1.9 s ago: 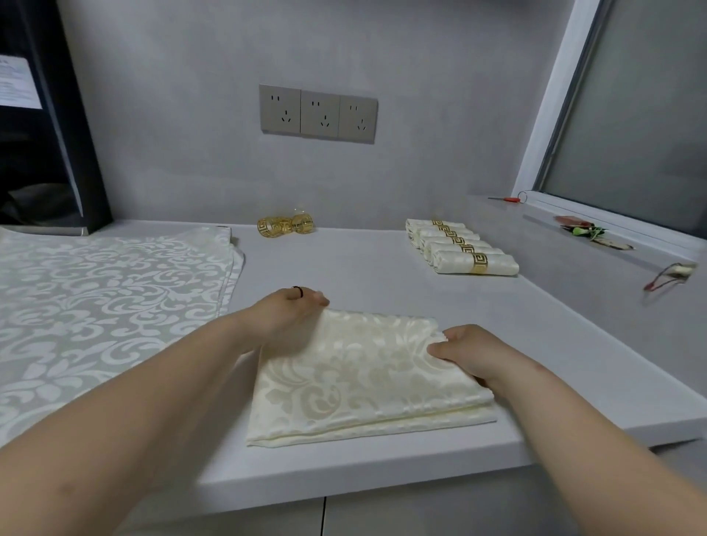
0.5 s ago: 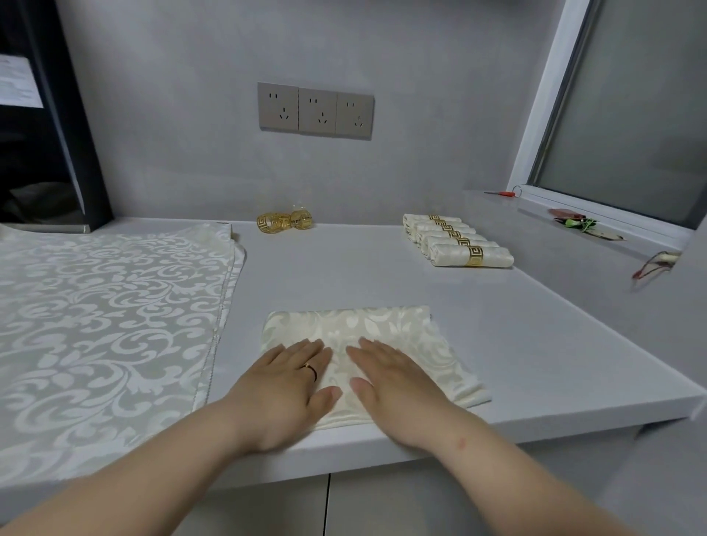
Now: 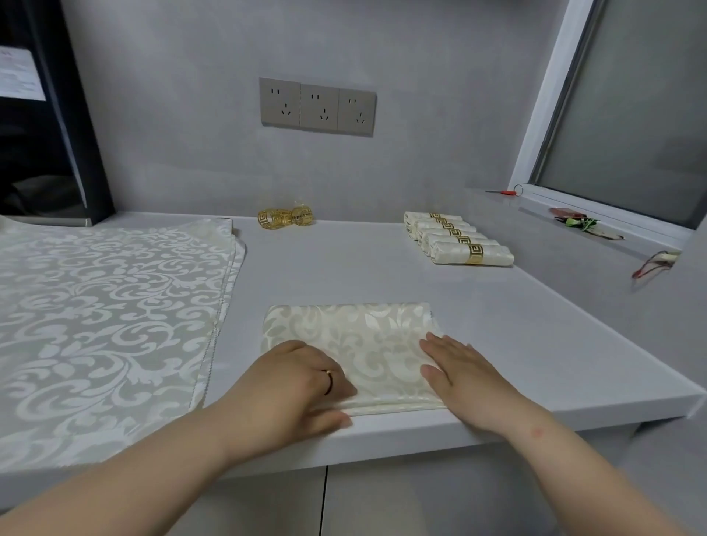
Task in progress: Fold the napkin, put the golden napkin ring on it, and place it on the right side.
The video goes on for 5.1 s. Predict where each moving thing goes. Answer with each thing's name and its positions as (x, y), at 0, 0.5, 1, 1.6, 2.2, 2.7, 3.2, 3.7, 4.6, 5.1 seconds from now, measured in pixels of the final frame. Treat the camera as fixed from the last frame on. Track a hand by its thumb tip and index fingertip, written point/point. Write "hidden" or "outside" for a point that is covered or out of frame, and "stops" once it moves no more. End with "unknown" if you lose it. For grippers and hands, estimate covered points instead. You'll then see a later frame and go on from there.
cream patterned napkin: (359, 356) (336, 341) (320, 343) (305, 367) (301, 353) (301, 347) (303, 348) (301, 343) (297, 321) (297, 325)
left hand: (355, 423)/(346, 405) (270, 308)/(287, 300) (306, 412)/(300, 424) (240, 440)/(270, 421) (239, 382)/(216, 416) (242, 364)/(231, 377) (243, 387)/(252, 399) (234, 402)/(267, 360) (243, 298)/(221, 317) (254, 305)/(256, 314)
right hand: (419, 357)/(411, 328) (374, 429)/(352, 374) (352, 435)/(340, 406) (372, 435)/(359, 414) (375, 376)/(371, 388) (363, 344)/(367, 351) (368, 380)/(361, 382) (363, 398)/(345, 347) (339, 311)/(377, 317) (339, 312)/(359, 315)

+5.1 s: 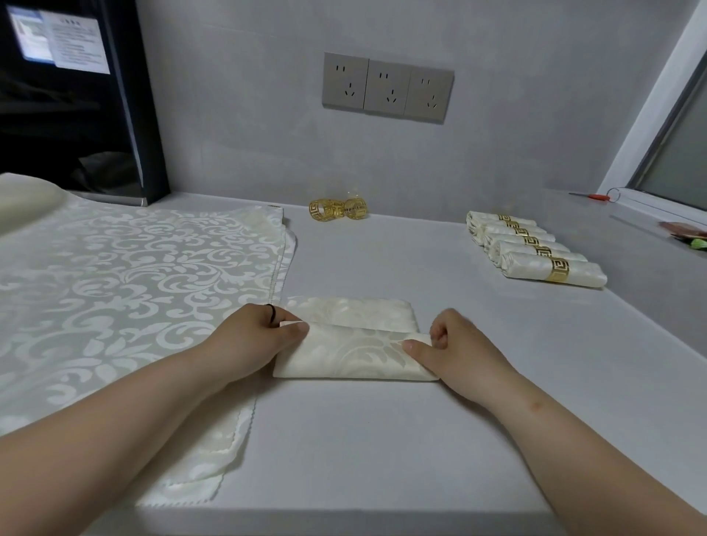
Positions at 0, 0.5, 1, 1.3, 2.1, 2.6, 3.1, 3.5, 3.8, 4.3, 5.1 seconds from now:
cream patterned napkin: (353, 345) (344, 345) (360, 346) (354, 350) (355, 350) (349, 346) (353, 358) (371, 353) (371, 351) (372, 350) (386, 347)
left hand: (308, 317)/(310, 329) (304, 309)/(279, 339) (364, 377)/(371, 310) (354, 380)/(344, 335) (302, 348)/(308, 333) (299, 326)/(327, 305) (324, 346)/(347, 327) (365, 366)/(362, 352) (381, 359)/(388, 312) (367, 362)/(358, 367) (398, 343)/(385, 326)
right hand: (402, 336)/(427, 342) (376, 365)/(360, 326) (377, 363)/(353, 324) (383, 367)/(361, 332) (401, 341)/(417, 358) (399, 329)/(393, 337) (392, 355)/(373, 339) (382, 317)/(379, 331) (383, 369)/(392, 346) (388, 349)/(380, 331) (386, 351)/(382, 330)

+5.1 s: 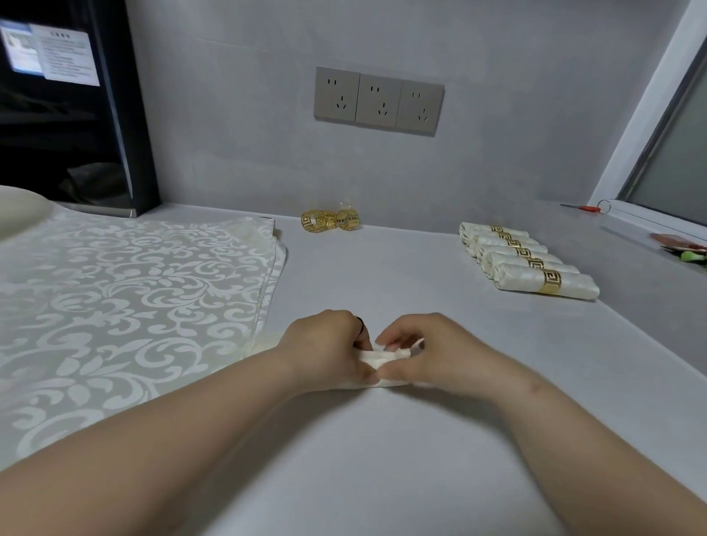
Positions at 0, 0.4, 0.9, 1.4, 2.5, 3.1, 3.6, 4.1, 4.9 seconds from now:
cream patterned napkin: (373, 362) (310, 328) (291, 291) (295, 295) (309, 299) (314, 314) (316, 327) (322, 326) (338, 318)
golden napkin ring: (349, 219) (349, 219) (341, 217) (351, 218) (369, 291) (361, 286) (364, 279) (363, 291) (355, 297)
left hand: (385, 359)/(374, 340) (335, 303)/(322, 302) (310, 263)/(299, 263) (313, 266)/(301, 274) (323, 276)/(312, 276) (337, 289)/(327, 287) (344, 301)/(336, 295) (355, 313)/(367, 304) (380, 337)/(361, 263)
right hand: (373, 368)/(369, 345) (374, 264)/(367, 258) (353, 220)/(338, 213) (357, 221)/(355, 217) (358, 295)/(362, 267) (351, 293)/(364, 271) (349, 299)/(365, 264) (351, 314)/(356, 275) (344, 307)/(350, 285)

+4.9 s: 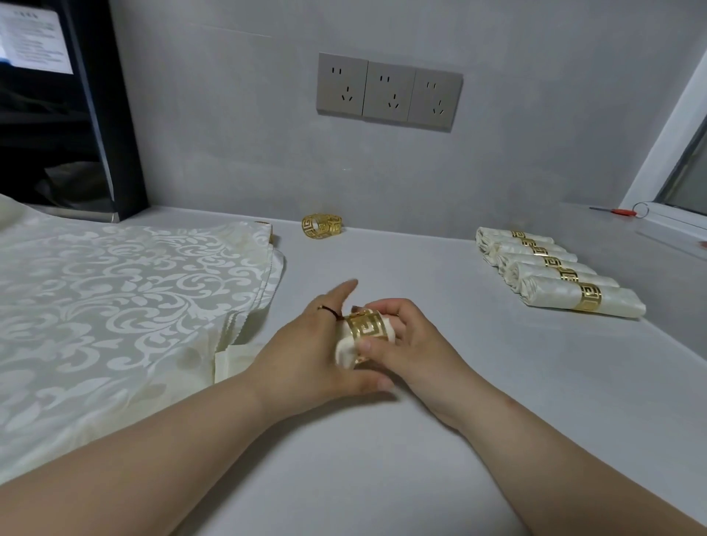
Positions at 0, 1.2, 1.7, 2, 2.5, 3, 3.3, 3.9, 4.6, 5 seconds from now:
cream patterned napkin: (345, 351) (359, 340) (354, 329) (354, 334) (333, 352) (337, 363) (340, 366) (386, 377) (383, 372) (380, 370)
golden napkin ring: (367, 329) (340, 340) (336, 331) (339, 336) (364, 355) (369, 369) (374, 371) (363, 376) (355, 372) (355, 373)
left hand: (398, 379)/(372, 281) (349, 348)/(342, 319) (348, 346)/(332, 319) (347, 351)/(333, 325) (345, 377)/(341, 327) (269, 414)/(291, 366) (274, 403)/(289, 359) (387, 393)/(370, 352) (390, 390)/(381, 331) (387, 415)/(381, 310)
right hand: (352, 337)/(360, 310) (400, 314)/(391, 323) (376, 337)/(377, 339) (389, 328)/(402, 331) (396, 345)/(393, 339) (382, 378)/(373, 346) (392, 382)/(389, 361) (387, 386)/(388, 364) (409, 363)/(408, 379) (418, 352)/(431, 356)

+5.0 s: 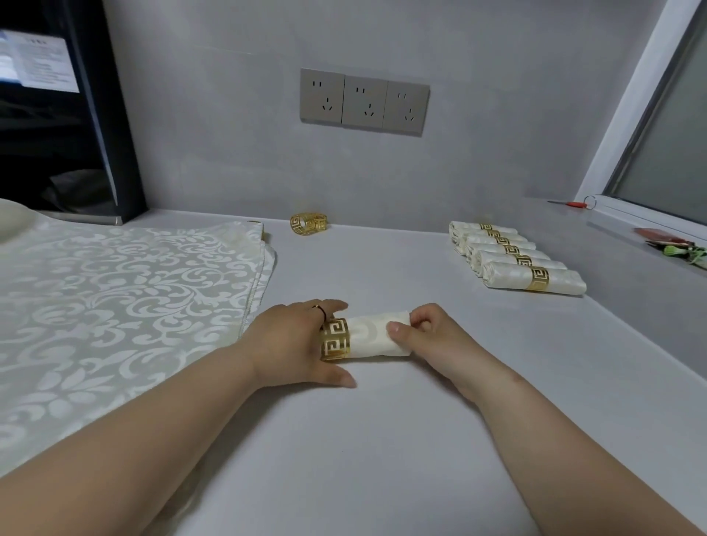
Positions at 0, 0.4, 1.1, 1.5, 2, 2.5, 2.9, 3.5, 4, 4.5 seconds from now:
cream patterned napkin: (356, 337) (314, 345) (412, 326) (517, 315) (518, 292) (525, 294) (549, 291) stops
golden napkin ring: (335, 339) (335, 343) (448, 324) (554, 313) (547, 289) (550, 292) stops
cream patterned napkin: (105, 315) (105, 315) (105, 315) (105, 315) (105, 315) (105, 315) (105, 315) (105, 315) (21, 345) (55, 332)
left hand: (360, 370)/(355, 290) (288, 364)/(293, 326) (388, 340)/(387, 296) (496, 327)/(471, 306) (498, 333)/(472, 303) (489, 327)/(471, 304) (465, 317)/(466, 316) (256, 435)/(250, 395) (169, 489)/(192, 441) (249, 357)/(247, 358)
right hand: (385, 321)/(396, 324) (330, 356)/(319, 299) (440, 327)/(430, 298) (545, 314)/(539, 297) (545, 292)/(536, 276) (541, 299)/(540, 263) (514, 303)/(508, 303) (424, 344)/(413, 338) (427, 347)/(416, 335) (335, 391)/(346, 294)

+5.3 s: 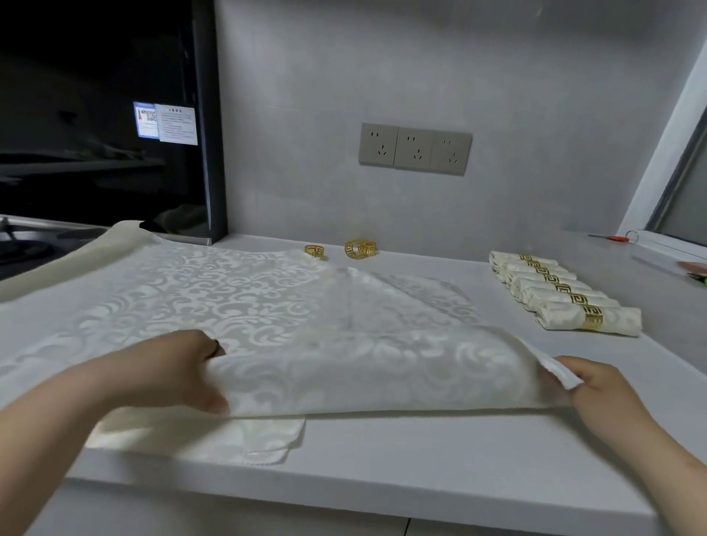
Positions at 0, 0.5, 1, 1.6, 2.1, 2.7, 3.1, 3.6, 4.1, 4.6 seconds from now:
cream patterned napkin: (376, 343) (395, 359) (391, 347) (390, 348) (390, 348) (373, 349) (358, 343) (357, 347) (361, 348) (381, 354)
left hand: (237, 396)/(231, 372) (234, 378)/(199, 364) (244, 325)/(243, 302) (340, 357)/(344, 332) (316, 363)/(292, 328) (297, 356)/(280, 318) (294, 356)/(281, 329) (270, 305)/(263, 308) (317, 324)/(309, 330) (298, 334)/(315, 310)
right hand: (543, 368)/(535, 391) (601, 377)/(609, 411) (542, 345)/(562, 356) (423, 343)/(427, 318) (461, 353)/(460, 330) (344, 316)/(345, 314) (325, 315)/(326, 318) (321, 311)/(318, 317) (325, 303)/(323, 303) (376, 278)/(371, 272)

